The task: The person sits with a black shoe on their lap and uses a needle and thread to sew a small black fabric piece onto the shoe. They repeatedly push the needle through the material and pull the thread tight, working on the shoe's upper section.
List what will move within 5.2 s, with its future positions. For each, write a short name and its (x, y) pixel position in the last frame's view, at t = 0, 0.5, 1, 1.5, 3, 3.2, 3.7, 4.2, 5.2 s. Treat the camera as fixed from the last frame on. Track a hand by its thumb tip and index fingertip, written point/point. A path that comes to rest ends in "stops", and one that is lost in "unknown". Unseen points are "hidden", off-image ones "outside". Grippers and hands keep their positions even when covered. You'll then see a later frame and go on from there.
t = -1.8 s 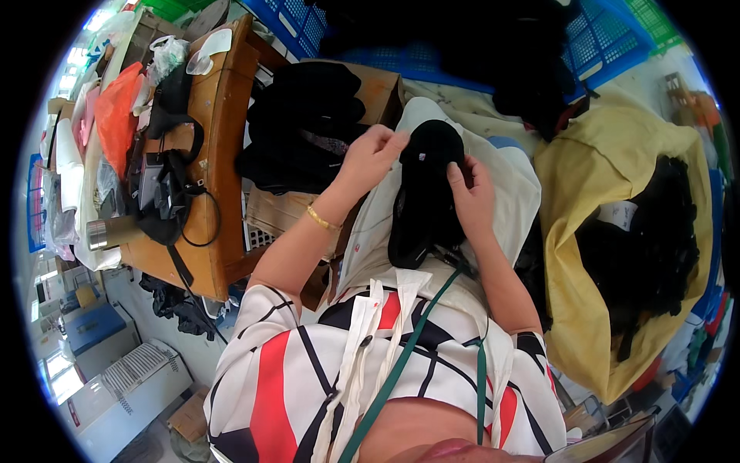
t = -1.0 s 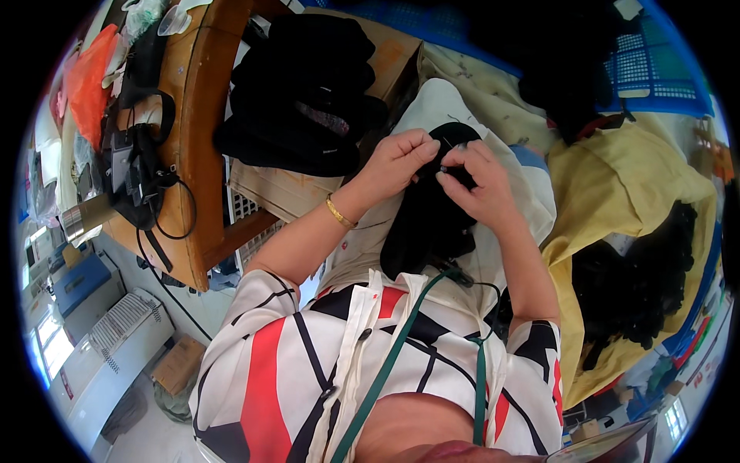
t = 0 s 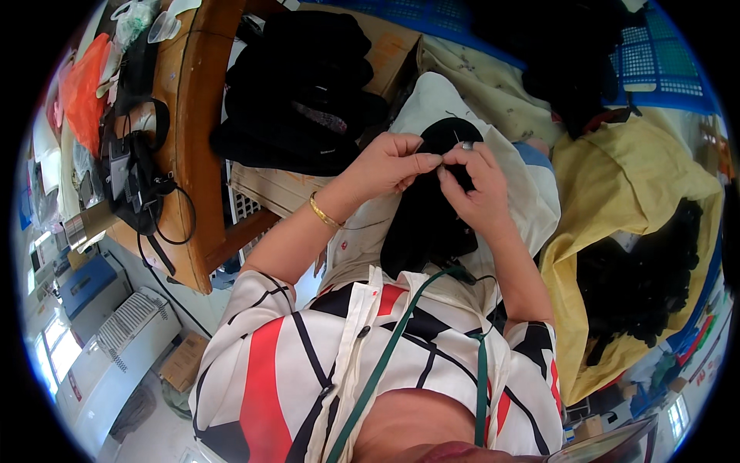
black shoe: (428, 199) (427, 200) (431, 196) (427, 198) (430, 214) (415, 227) (405, 237) (404, 239) (405, 244)
sewing needle with black thread: (453, 141) (452, 142) (457, 141) (445, 143) hidden (467, 224) (453, 238) (453, 232) hidden
left hand: (437, 160)/(416, 171) (431, 161)/(422, 165) (438, 143)/(428, 154) (424, 133)/(416, 149) (450, 264)/(445, 245) (438, 265)/(433, 250) (424, 256)/(427, 256) (422, 254)/(419, 254) (425, 261)/(408, 259)
right hand: (444, 171)/(451, 161) (443, 172)/(447, 160) (443, 171)/(449, 160) (437, 169)/(442, 161) (456, 258)/(469, 252) (457, 236)/(458, 243) (443, 250)/(449, 256) (445, 243)/(447, 247) (447, 257)/(452, 267)

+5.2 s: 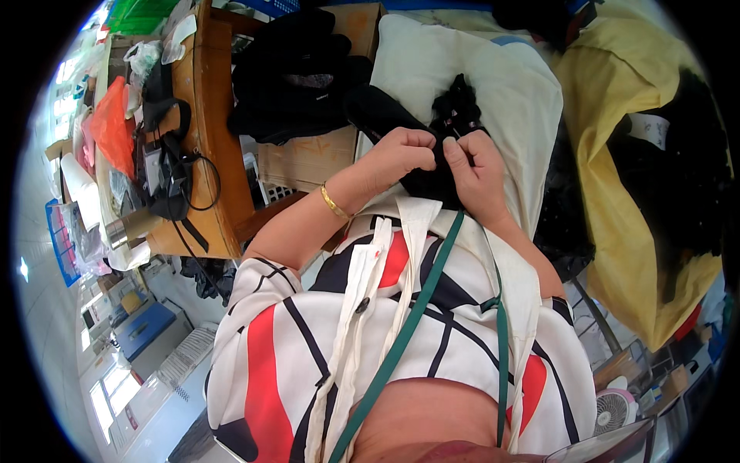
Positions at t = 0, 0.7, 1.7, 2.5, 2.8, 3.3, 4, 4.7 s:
black shoe: (405, 145) (429, 130) hidden hidden hidden hidden hidden hidden
sewing needle with black thread: hidden hidden hidden (383, 145) (363, 123) (291, 55) (433, 112) (432, 118)
left hand: (432, 161)/(415, 163) (441, 113)/(439, 123) (439, 156)/(439, 160) (375, 149)/(378, 150) (363, 144)/(377, 142) (291, 66)/(309, 94) (442, 127)/(452, 128) (440, 132)/(447, 138)
right hand: (447, 141)/(461, 157) (499, 120)/(495, 118) (636, 149)/(623, 143) (394, 138)/(395, 133) (401, 157)/(403, 152) (439, 102)/(433, 93) (458, 108)/(449, 111) (452, 109)/(445, 111)

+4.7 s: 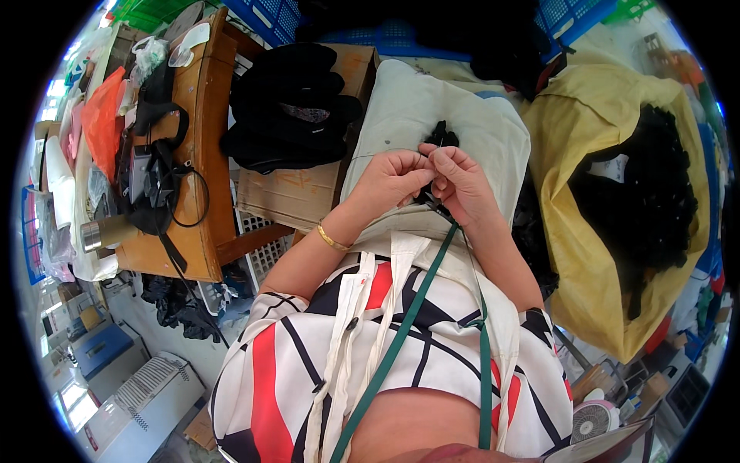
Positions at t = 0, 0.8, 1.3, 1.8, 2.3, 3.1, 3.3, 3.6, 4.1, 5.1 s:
sewing needle with black thread: (423, 159) (411, 149) (415, 160) (369, 145) (393, 157) (391, 166) (391, 169) (401, 168) (397, 173) (404, 173)
left hand: (430, 172)/(434, 177) (418, 156)/(423, 158) (411, 165)/(411, 166) (350, 133)/(359, 142) (397, 181)/(398, 196) (385, 165)/(390, 165) (378, 152)/(385, 155) (389, 158)/(394, 163) (390, 164)/(394, 170) (396, 164)/(400, 171)
right hand: (442, 152)/(435, 153) (431, 158)/(425, 157) (435, 154)/(430, 162) (429, 152)/(431, 160) (401, 160)/(403, 167) (400, 180)/(402, 174) (403, 181)/(403, 180) (413, 174)/(413, 163) (413, 176)/(415, 169) (410, 169)/(410, 174)

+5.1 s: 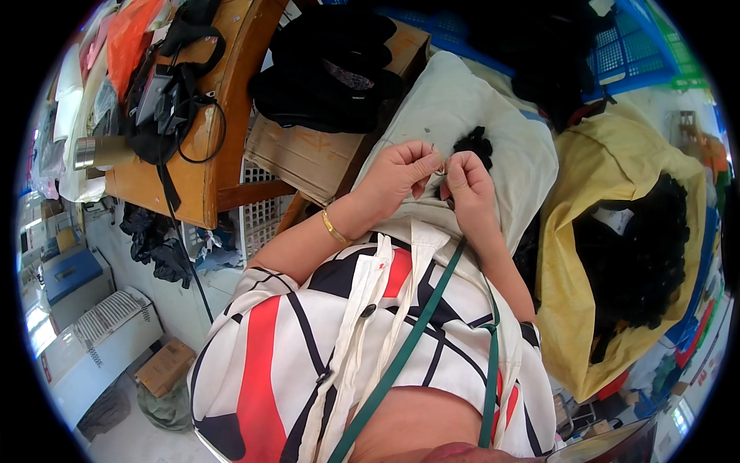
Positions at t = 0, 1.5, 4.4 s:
sewing needle with black thread: (441, 166) (359, 130) (485, 168)
left hand: (437, 155)/(438, 163) (350, 121)/(356, 120) (471, 163)/(465, 170)
right hand: (447, 164)/(445, 169) (363, 136)/(370, 138) (694, 299)/(694, 298)

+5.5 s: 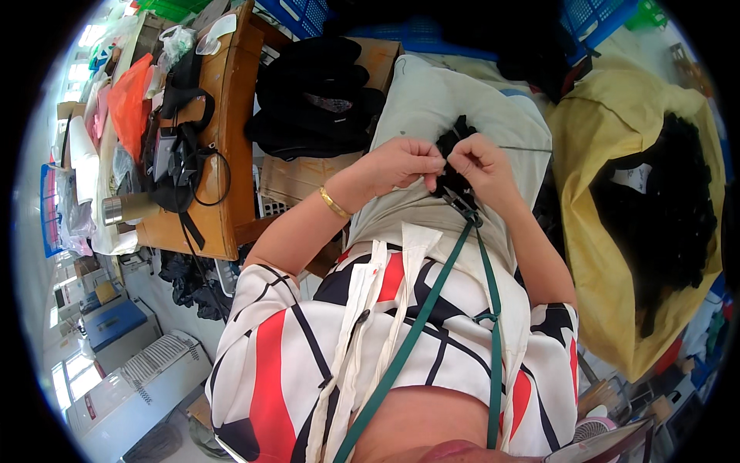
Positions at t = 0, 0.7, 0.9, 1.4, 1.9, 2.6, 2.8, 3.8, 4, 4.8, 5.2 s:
sewing needle with black thread: (446, 159) (460, 134) (467, 140) (468, 141) (466, 136) (463, 145) (457, 159) (451, 150) (451, 154) (471, 152) (462, 153)
small black thread snips: (462, 207) (462, 207) (462, 207) (460, 205) (468, 164) (459, 167) (462, 207) stops
left hand: (442, 160)/(439, 170) (443, 138)/(446, 133) (461, 149)/(462, 148) (458, 137)/(456, 140) (458, 127)/(456, 131) (458, 136)/(456, 140) (453, 159)/(447, 162) (448, 145)/(450, 155) (449, 150)/(449, 154) (452, 176)/(438, 175) (442, 168)/(426, 161)
right hand: (453, 159)/(458, 158) (467, 141)/(471, 144) (472, 138)/(474, 140) (459, 208)/(471, 201) (469, 172)/(465, 179) (456, 179)/(461, 182) (462, 180)/(471, 152) (454, 167)/(456, 162) (448, 176)/(453, 172) (468, 166)/(471, 168) (463, 165)/(465, 168)

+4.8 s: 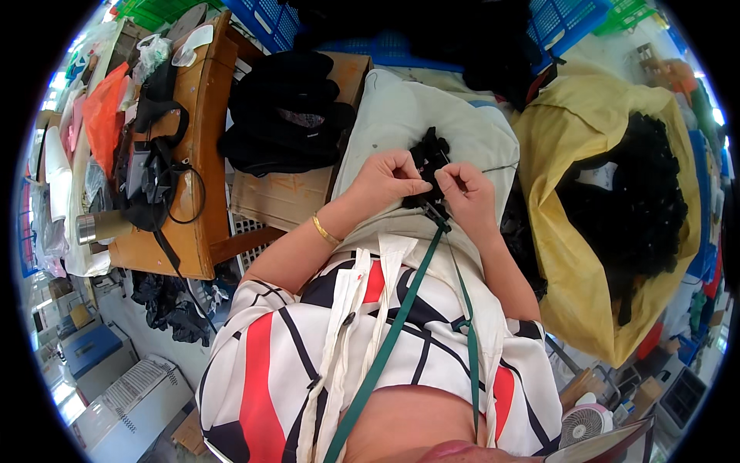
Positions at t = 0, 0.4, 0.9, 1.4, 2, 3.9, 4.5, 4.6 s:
sewing needle with black thread: (443, 162) (435, 163) (431, 165) (451, 154) hidden (431, 172) (425, 193) (424, 193)
left hand: (426, 186)/(412, 185) (416, 178)/(400, 172) (393, 160)/(380, 156) (339, 111)/(335, 107) (382, 125)/(373, 121) (416, 182)/(422, 172) (410, 197)/(419, 184) (410, 199)/(419, 185)
right hand: (440, 175)/(443, 177) (436, 175)/(437, 177) (470, 168)/(466, 170) (637, 275)/(634, 275) (609, 232)/(609, 229) (435, 178)/(435, 176) (443, 200)/(435, 193) (442, 200)/(433, 192)

